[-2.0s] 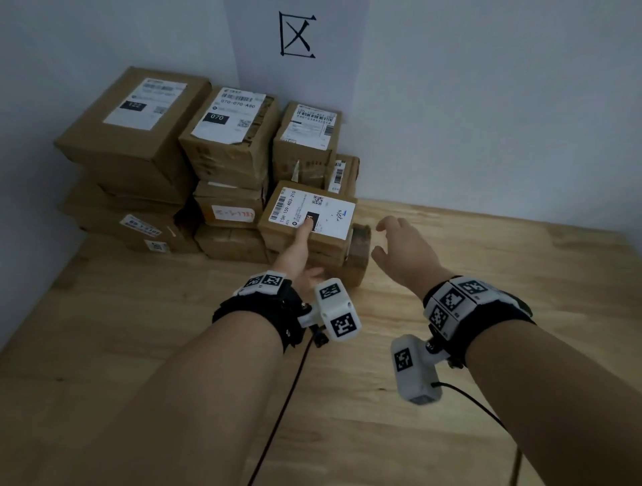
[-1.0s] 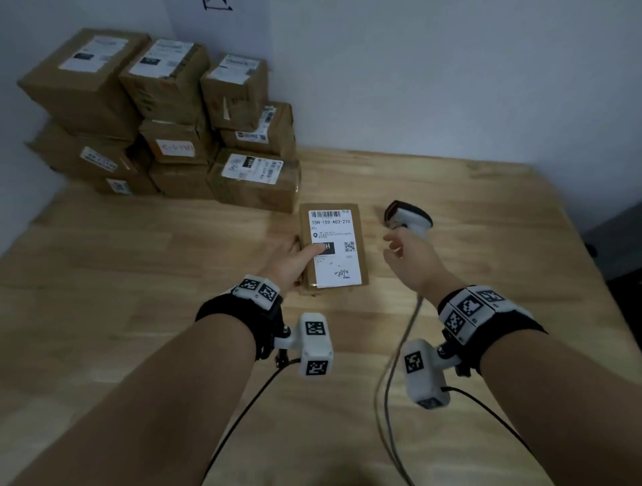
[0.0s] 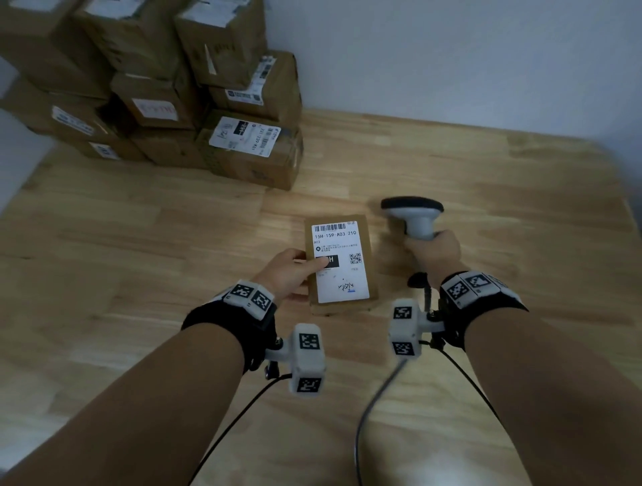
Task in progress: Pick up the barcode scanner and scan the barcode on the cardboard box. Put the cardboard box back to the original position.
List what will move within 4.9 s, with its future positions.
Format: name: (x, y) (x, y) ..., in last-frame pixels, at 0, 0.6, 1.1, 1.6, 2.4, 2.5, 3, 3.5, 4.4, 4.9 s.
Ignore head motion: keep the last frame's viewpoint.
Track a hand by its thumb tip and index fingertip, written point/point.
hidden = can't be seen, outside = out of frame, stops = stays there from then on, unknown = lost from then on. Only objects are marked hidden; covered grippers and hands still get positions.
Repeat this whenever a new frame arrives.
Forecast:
small cardboard box labeled 15H: (340, 262) (337, 275) (331, 276) (331, 276) (331, 276) (331, 276) (331, 276) (340, 269) (341, 270) (281, 223)
gray corded barcode scanner: (416, 222) (404, 250) (378, 268) (368, 251) (367, 238) (369, 238) (422, 233) (433, 255) (420, 252) (436, 252)
left hand: (327, 257)/(315, 256) (316, 272)/(300, 257) (285, 269)/(281, 264) (280, 262)/(278, 264) (279, 260)/(279, 257) (279, 260)/(280, 257) (305, 263)/(301, 254) (332, 260)/(304, 249) (332, 260)/(308, 261) (282, 229)/(269, 226)
right hand: (405, 243)/(416, 248) (380, 258)/(384, 269) (359, 278)/(361, 296) (340, 259)/(344, 274) (333, 247)/(338, 265) (336, 247)/(341, 265) (391, 240)/(394, 250) (431, 250)/(429, 274) (411, 257)/(418, 251) (308, 246)/(332, 215)

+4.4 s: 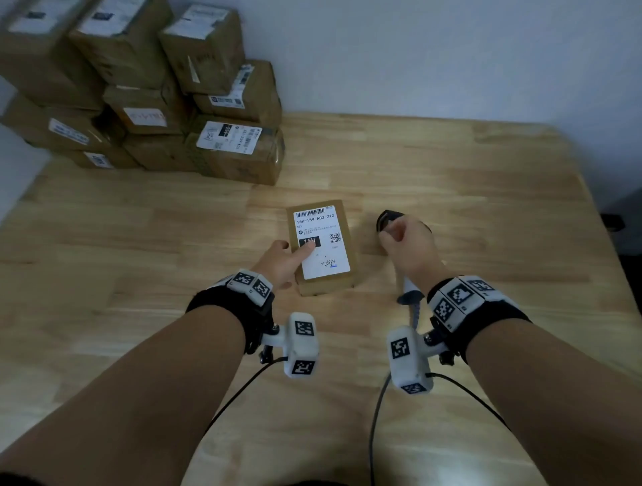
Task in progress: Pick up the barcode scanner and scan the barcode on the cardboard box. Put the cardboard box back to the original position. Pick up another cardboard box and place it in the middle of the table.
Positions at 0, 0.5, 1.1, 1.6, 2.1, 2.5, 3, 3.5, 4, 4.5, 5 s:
small cardboard box labeled 15H: (321, 246) (273, 198) (198, 104) (204, 112) (208, 114) stops
taped cardboard box labeled 070: (122, 38) (122, 38) (122, 38) (122, 38) (122, 38) (122, 38) (120, 34) (96, 36) (172, 127) (299, 240) (319, 250)
gray corded barcode scanner: (395, 230) (410, 229) (410, 229) (410, 229) (410, 229) hidden hidden hidden hidden (405, 246) (409, 240)
left hand: (313, 239)/(294, 245) (264, 210)/(253, 209) (177, 114)/(186, 133) (155, 127)/(157, 135) (146, 129)/(149, 135) (82, 73)/(79, 66) (64, 72)/(68, 69) (21, 16)/(55, 42) (133, 157)/(131, 136) (287, 254)/(273, 234) (302, 272)/(298, 257)
right hand: (384, 232)/(391, 228) (288, 223)/(309, 196) (206, 107)/(248, 96) (206, 90)/(246, 102) (221, 96)/(246, 107) (146, 50)/(171, 22) (123, 63)/(121, 19) (113, 78)/(104, 29) (202, 182)/(208, 113) (393, 231)/(398, 221) (400, 265)/(409, 270)

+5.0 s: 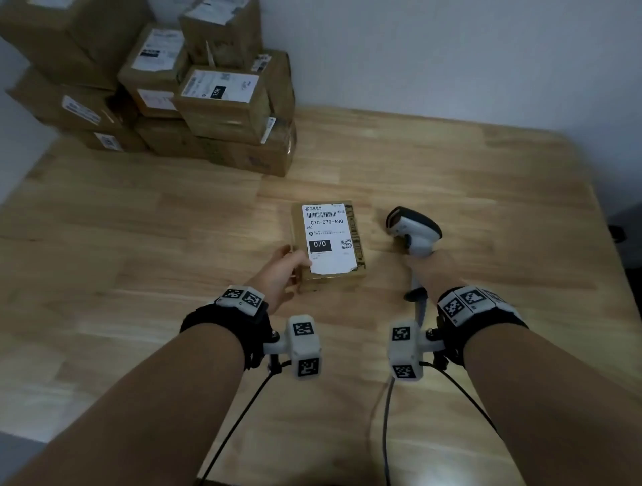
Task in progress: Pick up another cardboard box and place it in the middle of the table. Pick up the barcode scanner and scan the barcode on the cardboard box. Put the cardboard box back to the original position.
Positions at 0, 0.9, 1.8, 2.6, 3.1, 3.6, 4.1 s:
taped cardboard box labeled 070: (328, 243) (323, 235) (316, 237) (316, 235) (311, 218) (317, 222) (307, 223)
gray corded barcode scanner: (416, 238) (395, 213) (372, 210) (384, 203) (416, 200) (409, 237) (405, 244)
left hand: (312, 263)/(307, 249) (319, 257)/(309, 249) (315, 256)/(307, 258) (313, 255)/(308, 255) (303, 241)/(298, 242) (304, 240)/(304, 244) (292, 241)/(288, 243)
right hand: (408, 262)/(416, 268) (374, 222)/(375, 229) (347, 228)/(351, 240) (357, 223)/(362, 233) (393, 209)/(397, 213) (409, 238)/(420, 260) (408, 250)/(422, 260)

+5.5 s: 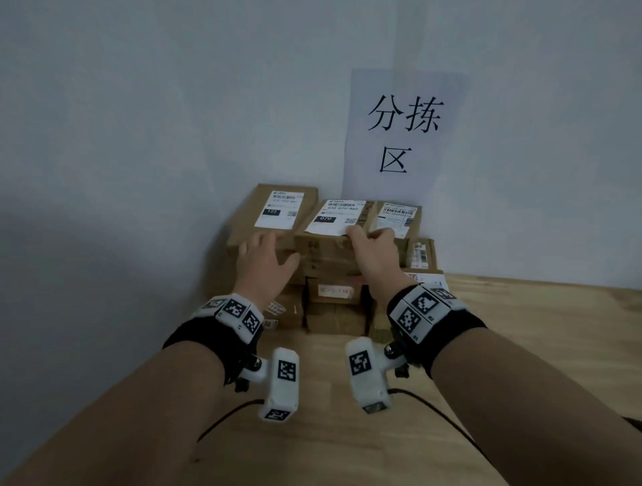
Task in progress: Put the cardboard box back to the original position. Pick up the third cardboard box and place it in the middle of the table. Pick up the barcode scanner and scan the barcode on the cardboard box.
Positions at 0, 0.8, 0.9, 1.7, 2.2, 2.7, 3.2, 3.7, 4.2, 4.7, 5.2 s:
taped cardboard box labeled 070: (333, 234) (341, 208) (343, 209) (403, 252) stops
large cardboard box labeled 122: (273, 220) (273, 220) (273, 220) (273, 220) (278, 228) (268, 211) (340, 239) (523, 411) (539, 465) (523, 470) (527, 470)
left hand: (296, 252)/(282, 233) (332, 226)/(326, 200) (333, 226)/(328, 201) (335, 228)/(327, 214) (264, 221)/(238, 206) (225, 240)/(223, 236) (293, 286)/(290, 287) (563, 454)/(509, 427) outside outside outside
right hand: (347, 224)/(366, 233) (358, 200)/(362, 204) (356, 205)/(357, 207) (372, 248)/(381, 220) (306, 226)/(319, 226) (283, 222)/(298, 235) (378, 294)/(388, 289) outside/(612, 459) outside outside outside

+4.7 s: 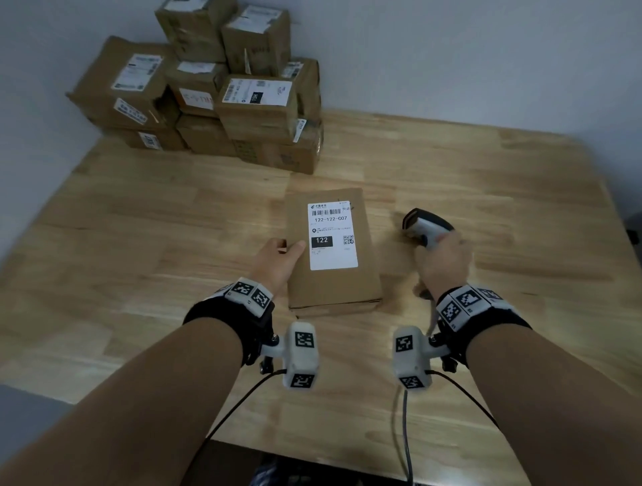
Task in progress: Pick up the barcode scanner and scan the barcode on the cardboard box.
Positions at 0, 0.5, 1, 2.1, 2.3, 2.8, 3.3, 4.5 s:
gray corded barcode scanner: (428, 234) (413, 233) (372, 211) (342, 194) (343, 190) (343, 201) (421, 197) (422, 255)
left hand: (305, 239)/(290, 243) (303, 240)/(296, 247) (292, 254)/(297, 255) (294, 248)/(291, 218) (295, 248)/(293, 218) (296, 248)/(290, 218) (301, 245)/(284, 223) (303, 244)/(289, 247)
right hand: (423, 248)/(431, 246) (411, 263)/(418, 263) (367, 227)/(369, 229) (340, 204)/(347, 221) (342, 202)/(347, 214) (340, 211)/(344, 226) (402, 198)/(405, 202) (426, 254)/(439, 267)

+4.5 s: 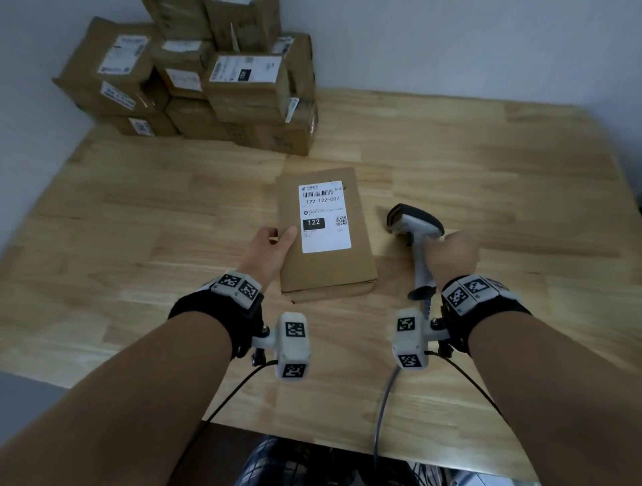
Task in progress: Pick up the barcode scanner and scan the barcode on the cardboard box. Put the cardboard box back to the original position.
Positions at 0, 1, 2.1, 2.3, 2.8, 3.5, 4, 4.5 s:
large cardboard box labeled 122: (324, 233) outside (102, 4) (102, 5) (104, 7) (111, 20) stops
gray corded barcode scanner: (418, 234) hidden hidden hidden hidden hidden (410, 250) (410, 250)
left hand: (295, 226)/(282, 230) (42, 29)/(41, 34) outside/(55, 7) outside/(53, 8) outside/(53, 13) outside (159, 39)/(165, 37) (324, 190)/(324, 187)
right hand: (423, 234)/(438, 247) (98, 34)/(151, 11) (96, 26)/outside (95, 31)/outside (100, 33)/outside outside (291, 77)/(302, 70) (419, 237)/(437, 249)

